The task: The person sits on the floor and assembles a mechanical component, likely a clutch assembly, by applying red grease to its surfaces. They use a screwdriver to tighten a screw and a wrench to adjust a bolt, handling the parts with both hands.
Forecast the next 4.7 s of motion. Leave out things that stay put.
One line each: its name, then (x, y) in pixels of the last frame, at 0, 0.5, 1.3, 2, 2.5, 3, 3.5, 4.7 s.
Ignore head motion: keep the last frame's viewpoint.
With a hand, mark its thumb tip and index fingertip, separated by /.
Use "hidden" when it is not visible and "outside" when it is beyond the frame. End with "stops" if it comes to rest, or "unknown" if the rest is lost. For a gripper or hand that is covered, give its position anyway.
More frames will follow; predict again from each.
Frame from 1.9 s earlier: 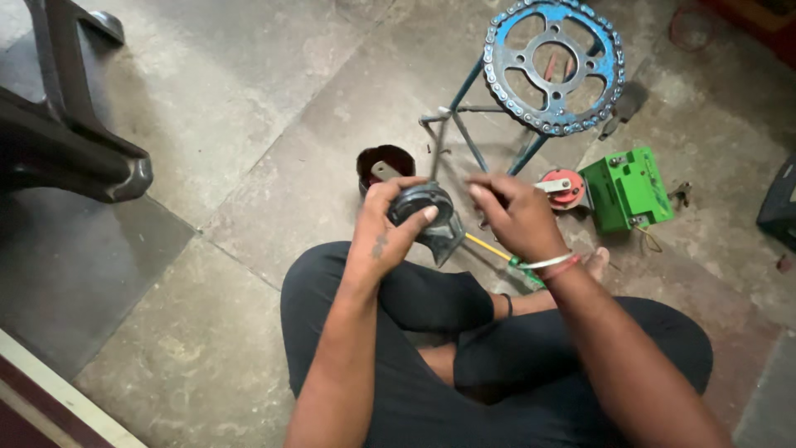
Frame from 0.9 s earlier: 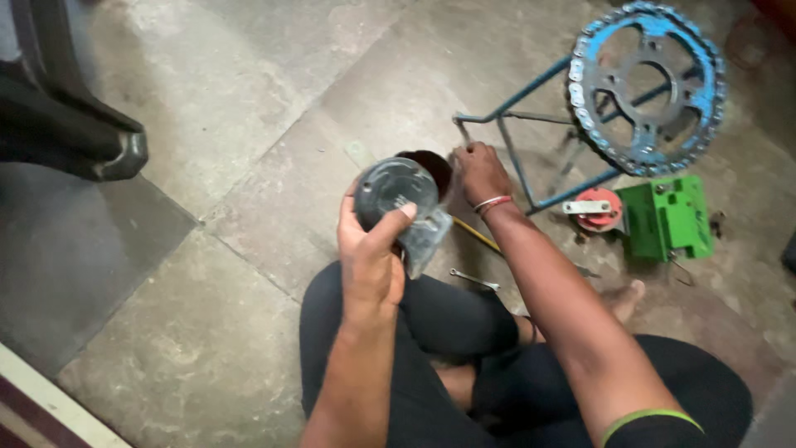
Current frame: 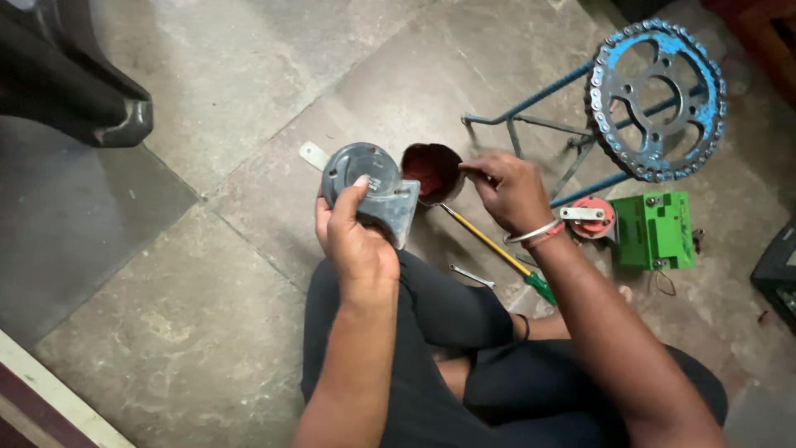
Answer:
black and red horn with metal bracket: (367, 187) (363, 178) (365, 176) (374, 184) (459, 195) (474, 243) (354, 190) (360, 181)
small metal screw: (461, 168) hidden hidden hidden (525, 208) (527, 209) hidden hidden
left hand: (359, 184)/(342, 165) (357, 176)/(337, 155) (356, 176)/(339, 152) (372, 185)/(345, 155) (470, 212)/(448, 157) (494, 259)/(485, 189) (327, 172)/(324, 131) (331, 164)/(343, 135)
right hand: (472, 175)/(465, 163) (452, 181)/(442, 183) (427, 174)/(434, 172) (431, 178)/(431, 170) (541, 218)/(537, 204) (545, 216)/(536, 204) (464, 198)/(462, 192) (435, 182)/(440, 181)

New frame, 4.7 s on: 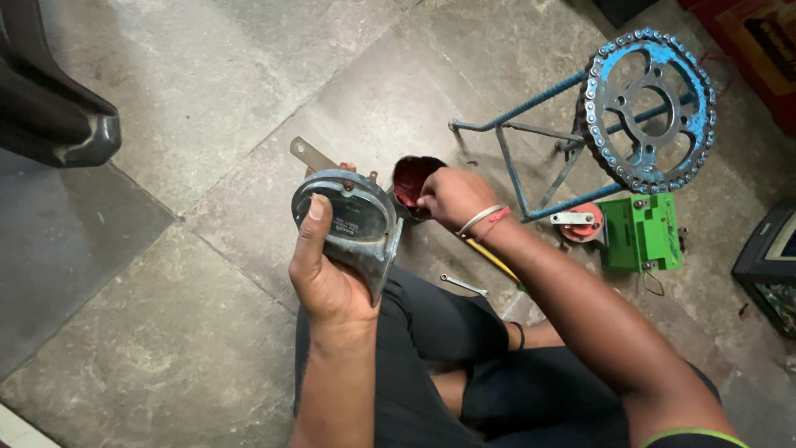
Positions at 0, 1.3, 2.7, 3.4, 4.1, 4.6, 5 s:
black and red horn with metal bracket: (348, 220) (305, 232) (447, 239) (459, 247) (493, 275) (381, 231) (355, 219)
left hand: (317, 205)/(328, 169) (309, 229)/(247, 210) (468, 243)/(438, 201) (478, 254)/(456, 205) (518, 283)/(495, 235) (329, 218)/(350, 181) (296, 215)/(320, 164)
right hand: (420, 204)/(424, 202) (416, 198)/(416, 200) (495, 251)/(500, 235) (491, 252)/(497, 237) (522, 264)/(525, 227) (463, 185)/(470, 177) (462, 170)/(469, 172)

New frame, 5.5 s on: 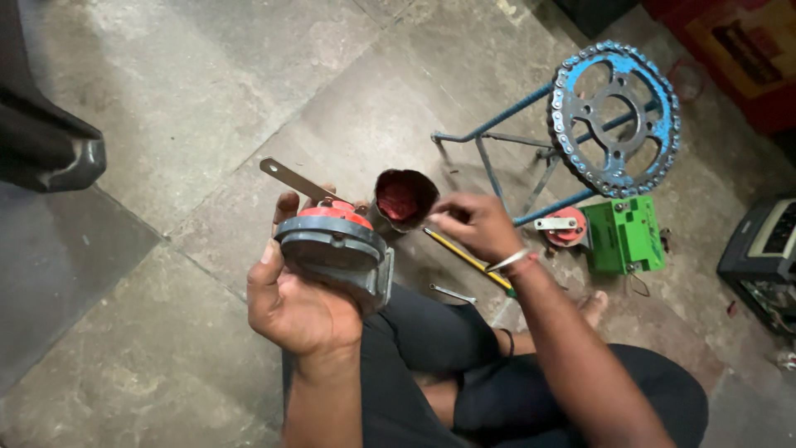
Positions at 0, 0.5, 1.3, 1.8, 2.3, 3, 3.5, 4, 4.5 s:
black and red horn with metal bracket: (332, 246) (339, 252) (286, 340) (303, 294) (411, 222) (481, 258) (481, 261) (486, 261) (495, 260)
small metal nut: hidden hidden hidden hidden (487, 243) (505, 262) stops
left hand: (268, 254)/(290, 192) (270, 260)/(286, 202) (217, 326)/(241, 287) (230, 274)/(270, 232) (416, 239)/(377, 182) (505, 283)/(486, 209) (506, 288)/(489, 206) (507, 281)/(496, 208) (510, 275)/(511, 213)
right hand: (437, 221)/(438, 214) (427, 223)/(424, 214) (412, 240)/(412, 237) (415, 235)/(410, 232) (496, 239)/(493, 241) (516, 267)/(516, 252) (518, 275)/(513, 255) (523, 283)/(512, 256) (512, 260)/(508, 256)

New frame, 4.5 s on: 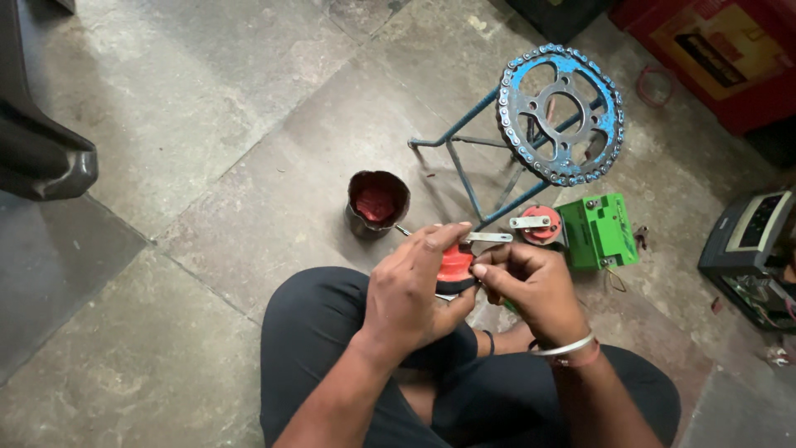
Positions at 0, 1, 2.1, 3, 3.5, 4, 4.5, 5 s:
black and red horn with metal bracket: (454, 271) (467, 263) (458, 258) (456, 254) (380, 214) (398, 229) (425, 236) (459, 252)
small silver wrench: (441, 301) (441, 301) (441, 301) (441, 301) (441, 301) (441, 301) (436, 293) (580, 281)
left hand: (472, 285)/(463, 224) (478, 275)/(475, 224) (479, 267)/(458, 220) (482, 260)/(454, 217) (344, 195)/(347, 178) (422, 227)/(383, 190) (445, 234)/(427, 203) (461, 255)/(476, 228)
right hand: (481, 270)/(478, 266) (483, 257)/(476, 254) (474, 267)/(479, 245) (479, 273)/(481, 248) (454, 282)/(457, 273) (465, 269)/(462, 257) (435, 282)/(438, 271) (532, 239)/(530, 232)

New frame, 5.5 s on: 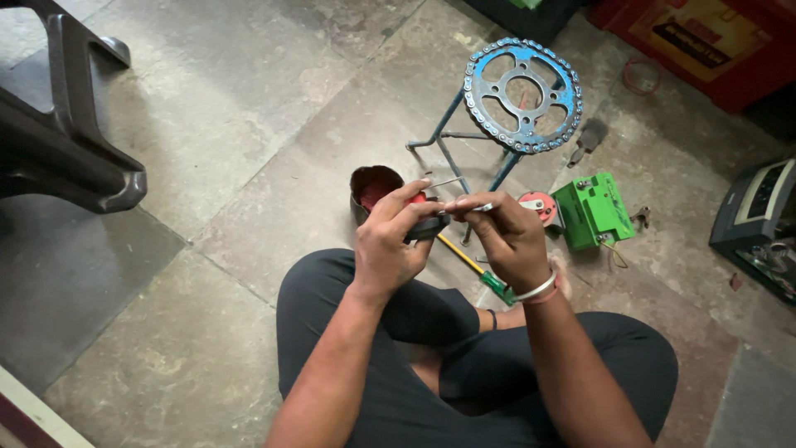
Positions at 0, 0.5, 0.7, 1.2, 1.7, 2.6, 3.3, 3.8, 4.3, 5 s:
black and red horn with metal bracket: (424, 220) (425, 221) (424, 220) (423, 221) (417, 214) (363, 200) (357, 204) (354, 207) (356, 205) (362, 209)
yellow screwdriver with green handle: (465, 259) (465, 259) (465, 259) (465, 259) (465, 259) (471, 247) (450, 296) (468, 287) (473, 283) (481, 299)
small silver wrench: (469, 209) (439, 226) (484, 196) (483, 201) (460, 206) (328, 144) (331, 160) (339, 169) (334, 177) (335, 198)
left hand: (435, 225)/(438, 203) (440, 229)/(436, 204) (439, 224)/(435, 199) (438, 221)/(434, 197) (435, 218)/(427, 190) (377, 195)/(350, 174) (370, 201)/(344, 181) (373, 203)/(347, 186) (376, 202)/(349, 186) (381, 213)/(355, 193)
right hand: (468, 215)/(462, 206) (448, 222)/(440, 210) (484, 198)/(477, 190) (486, 200)/(478, 194) (465, 208)/(459, 194) (508, 283)/(506, 272) (509, 356)/(504, 327) (542, 343)/(536, 334) (540, 353)/(549, 341) (550, 363)/(528, 364)

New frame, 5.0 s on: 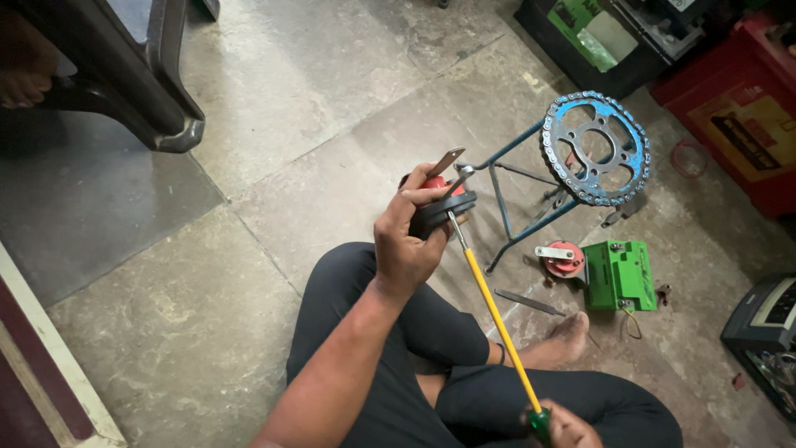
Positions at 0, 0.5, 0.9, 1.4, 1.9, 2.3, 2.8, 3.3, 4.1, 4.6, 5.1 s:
black and red horn with metal bracket: (442, 207) (444, 212) (444, 209) (446, 207) (445, 211) (451, 213) (452, 217) (427, 209) (449, 249) (397, 210) (373, 182)
yellow screwdriver with green handle: (502, 330) (499, 337) (496, 334) (498, 334) (508, 330) (509, 330) (502, 323) (512, 306) (459, 301) stops
small silver wrench: (458, 183) (469, 189) (469, 183) (472, 177) (475, 179) (487, 183) (484, 182) (428, 147) (536, 197) (490, 228) (451, 255)
left hand: (455, 215)/(442, 189) (459, 219)/(447, 194) (458, 217)/(447, 193) (458, 215)/(448, 189) (454, 218)/(447, 194) (457, 217)/(453, 198) (458, 214)/(451, 188) (443, 205)/(424, 181) (460, 238)/(459, 216) (394, 193)/(380, 177) (362, 178)/(344, 173)
right hand: (552, 414)/(528, 408) (536, 428)/(516, 417) (530, 418)/(508, 401) (528, 421)/(508, 413) (534, 418)/(544, 386) (537, 419)/(550, 384) (527, 410)/(535, 377) (547, 375)/(551, 349) (528, 198)/(510, 207) (464, 290)/(464, 289) (456, 213)/(458, 212)

